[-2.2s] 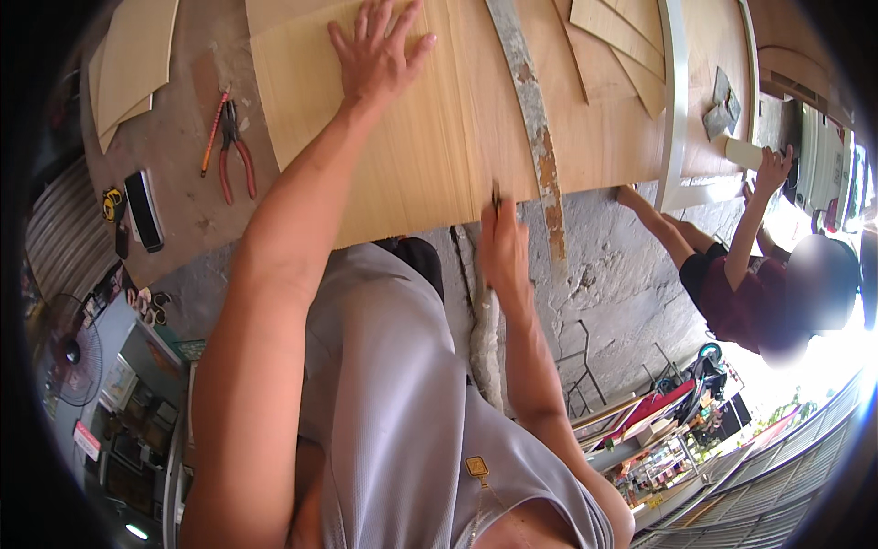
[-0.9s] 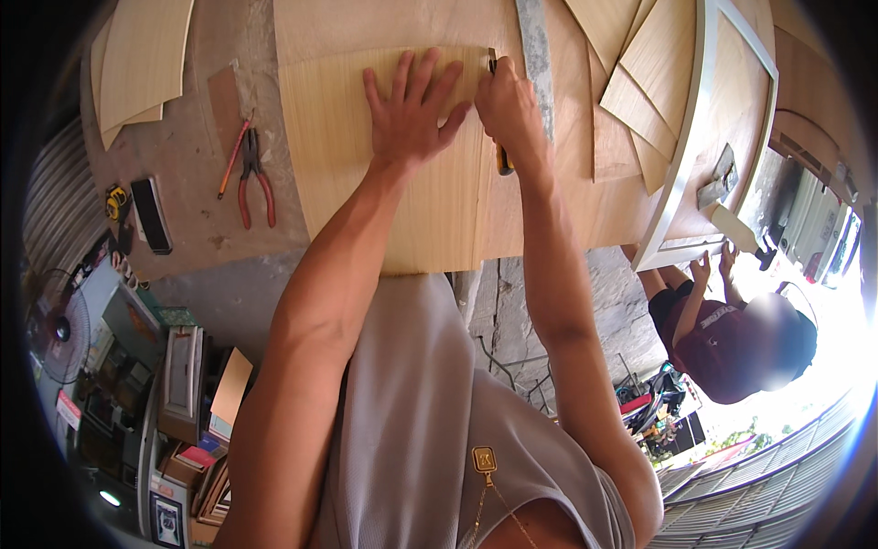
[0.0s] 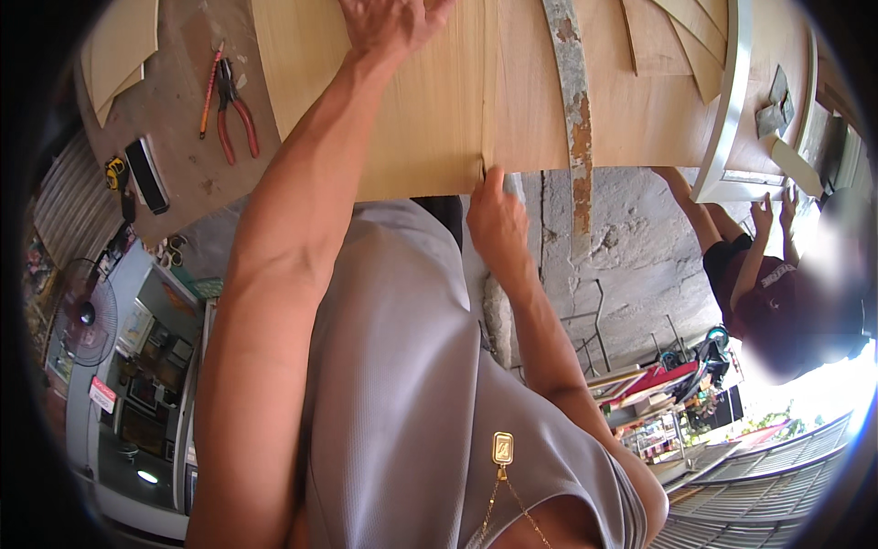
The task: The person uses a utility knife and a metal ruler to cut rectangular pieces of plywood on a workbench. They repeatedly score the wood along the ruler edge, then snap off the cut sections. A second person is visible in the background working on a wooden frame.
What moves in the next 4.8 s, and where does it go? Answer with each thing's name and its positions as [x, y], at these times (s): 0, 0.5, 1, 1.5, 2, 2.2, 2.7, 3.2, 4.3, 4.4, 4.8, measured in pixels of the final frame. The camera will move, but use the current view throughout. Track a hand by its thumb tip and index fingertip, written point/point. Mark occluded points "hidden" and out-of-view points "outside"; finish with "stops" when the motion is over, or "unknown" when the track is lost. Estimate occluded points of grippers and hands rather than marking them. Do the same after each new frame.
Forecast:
yellow utility knife: [487, 192] [514, 263] [498, 0] outside outside outside [500, 59] [494, 188] [476, 223] [477, 222] [506, 316]
right hand: [481, 191]/[491, 191] [514, 245]/[520, 246] outside outside outside outside [482, 24]/[499, 32] [486, 180]/[498, 181] [468, 212]/[479, 215] [469, 214]/[479, 217] [503, 304]/[510, 304]

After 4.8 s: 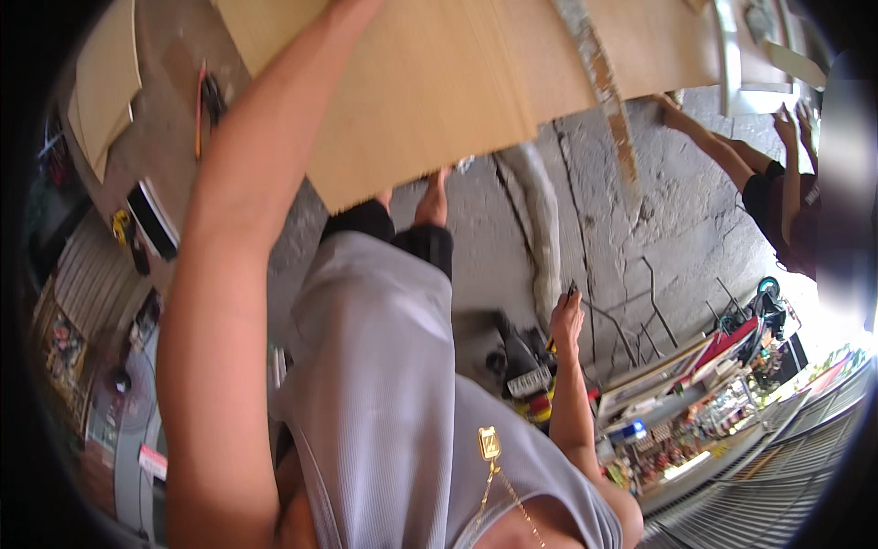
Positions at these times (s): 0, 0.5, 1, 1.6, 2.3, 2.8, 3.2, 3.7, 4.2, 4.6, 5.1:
rectangular plywood panel: [395, 69] [397, 31] [386, 42] [389, 36] [383, 38] [391, 55] [381, 35] [382, 37] [367, 29] [363, 23] [360, 19]
yellow utility knife: [567, 307] [627, 51] [618, 49] [618, 49] [618, 49] [618, 49] [615, 36] outside outside stops
left hand: outside [337, 98]/[292, 75] [293, 135]/[310, 144] [296, 144]/[310, 141] [296, 147]/[312, 144] [304, 162]/[317, 159] [345, 106]/[300, 112] outside outside stops
right hand: [561, 295]/[568, 294] [605, 50]/[631, 38] [522, 44]/[519, 70] [540, 45]/[534, 78] [539, 40]/[517, 71] outside [597, 29]/[607, 17] outside outside outside outside

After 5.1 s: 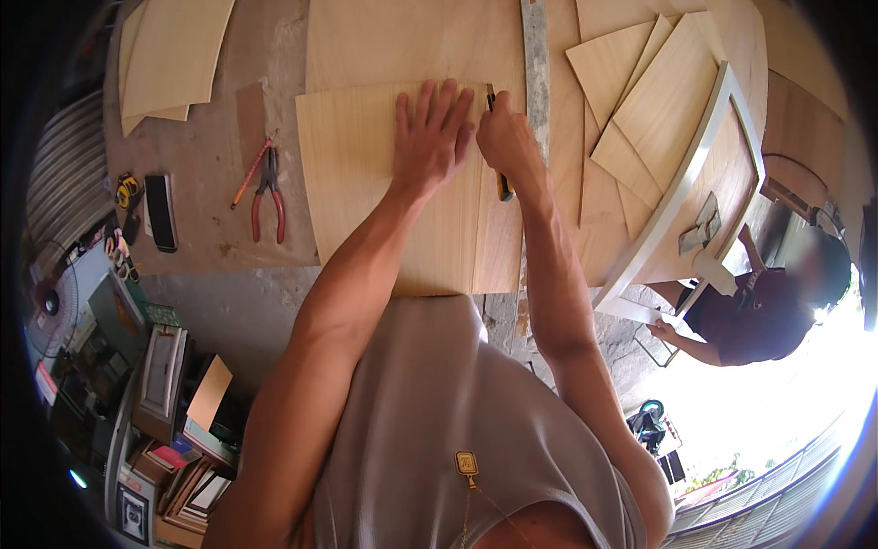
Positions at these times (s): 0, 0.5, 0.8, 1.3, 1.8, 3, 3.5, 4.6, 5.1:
rectangular plywood panel: [394, 187] [399, 186] [400, 185] [399, 187] [399, 196] [405, 219] [404, 199] [379, 209] [396, 212]
yellow utility knife: [498, 147] [494, 164] [490, 191] [484, 244] [484, 244] [464, 389] [504, 324] [547, 259] [547, 259]
left hand: [466, 125]/[466, 93] [468, 123]/[467, 94] [467, 121]/[467, 93] [477, 127]/[460, 84] [495, 151]/[484, 109] [488, 128]/[470, 87] [495, 156]/[488, 119] [291, 217]/[289, 226] [292, 187]/[284, 197]
right hand: [485, 113]/[498, 112] [484, 135]/[497, 136] [485, 171]/[495, 168] [478, 233]/[488, 231] [475, 223]/[484, 223] [467, 342]/[474, 333] [493, 325]/[516, 305] [464, 269]/[450, 279] [452, 310]/[420, 303]

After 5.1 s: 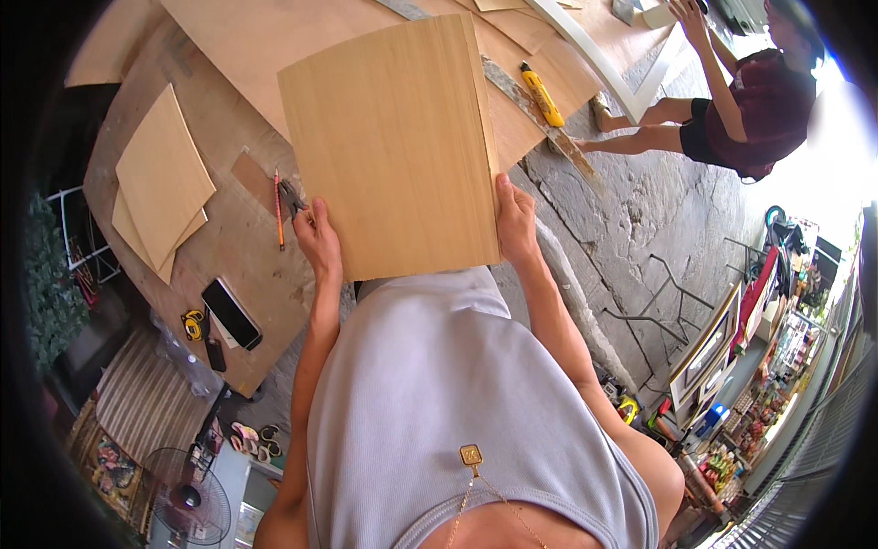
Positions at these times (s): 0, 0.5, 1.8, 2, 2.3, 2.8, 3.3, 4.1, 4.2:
rectangular plywood panel: [398, 145] [437, 165] [494, 210] [507, 210] [505, 210] [487, 215] [492, 214] [444, 202] [425, 201]
thin plywood strip: hidden hidden hidden hidden hidden hidden [581, 225] [569, 252] [581, 252]
left hand: [316, 198]/[319, 220] [333, 206]/[329, 224] [373, 235]/[376, 239] [378, 230]/[379, 242] [393, 254]/[383, 267] [387, 275]/[374, 292] [379, 245]/[375, 266] [346, 255]/[348, 271] [333, 258]/[337, 274]
right hand: [503, 176]/[480, 200] [550, 118]/[529, 131] [600, 189]/[574, 188] [615, 193]/[588, 192] [602, 178]/[587, 192] [576, 182]/[564, 187] [607, 179]/[577, 175] [596, 170]/[583, 197] [616, 168]/[602, 194]

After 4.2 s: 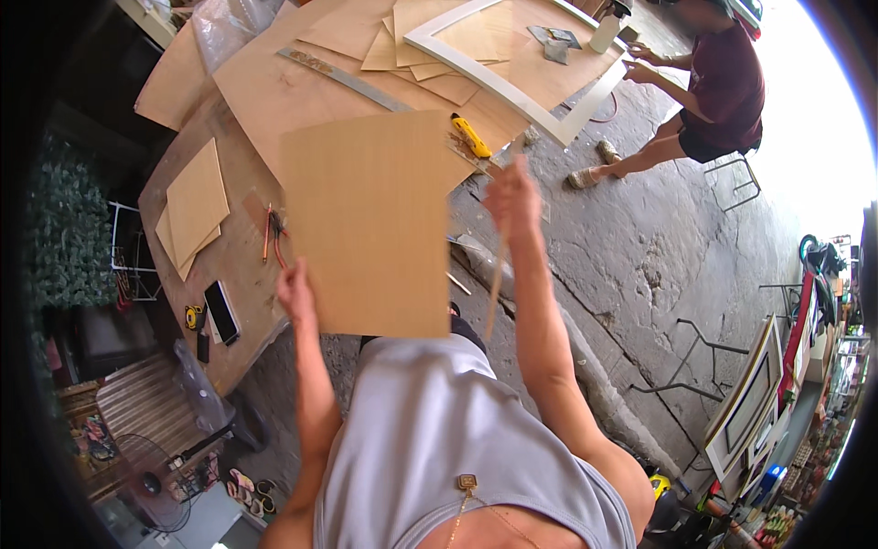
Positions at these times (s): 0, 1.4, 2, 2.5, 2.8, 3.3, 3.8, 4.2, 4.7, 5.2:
rectangular plywood panel: [370, 224] [338, 201] [334, 194] stops
yellow utility knife: [471, 136] [463, 121] [366, 124] [359, 126] [356, 123] [362, 134] [373, 151] [381, 162] [392, 174] [357, 121]
left hand: [291, 259]/[296, 277] [353, 145]/[341, 132] stops
right hand: [515, 156]/[505, 182] [466, 135]/[471, 121] [371, 135]/[375, 125] [366, 141]/[366, 126] [364, 137]/[363, 125] [373, 150]/[371, 136] [388, 170]/[383, 150] [398, 185]/[391, 160] [409, 192]/[403, 173] [366, 135]/[364, 119]

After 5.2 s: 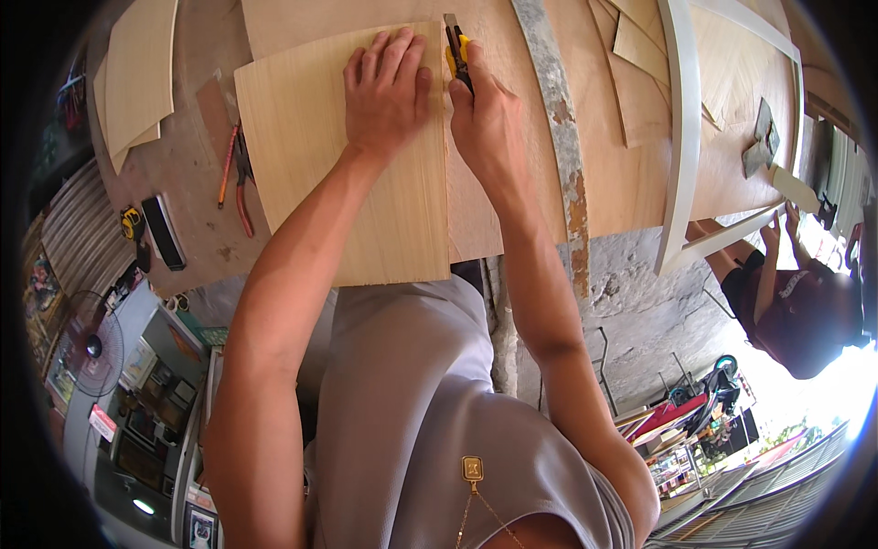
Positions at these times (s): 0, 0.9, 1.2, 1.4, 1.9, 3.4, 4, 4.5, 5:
yellow utility knife: [460, 62] [455, 121] [455, 161] [457, 177] [464, 215] [454, 90] [456, 180] [462, 237] [542, 204]
left hand: [423, 70]/[420, 40] [423, 67]/[422, 38] [424, 67]/[424, 37] [425, 68]/[425, 37] [420, 67]/[419, 39] [427, 68]/[424, 37] [421, 70]/[412, 39] [421, 66]/[412, 36] [360, 91]/[330, 63]
right hand: [458, 84]/[475, 45] [456, 158]/[470, 109] [457, 200]/[470, 152] [458, 218]/[472, 167] [469, 243]/[480, 193] [456, 124]/[467, 79] [456, 220]/[471, 170] [465, 278]/[475, 227] [532, 234]/[546, 195]

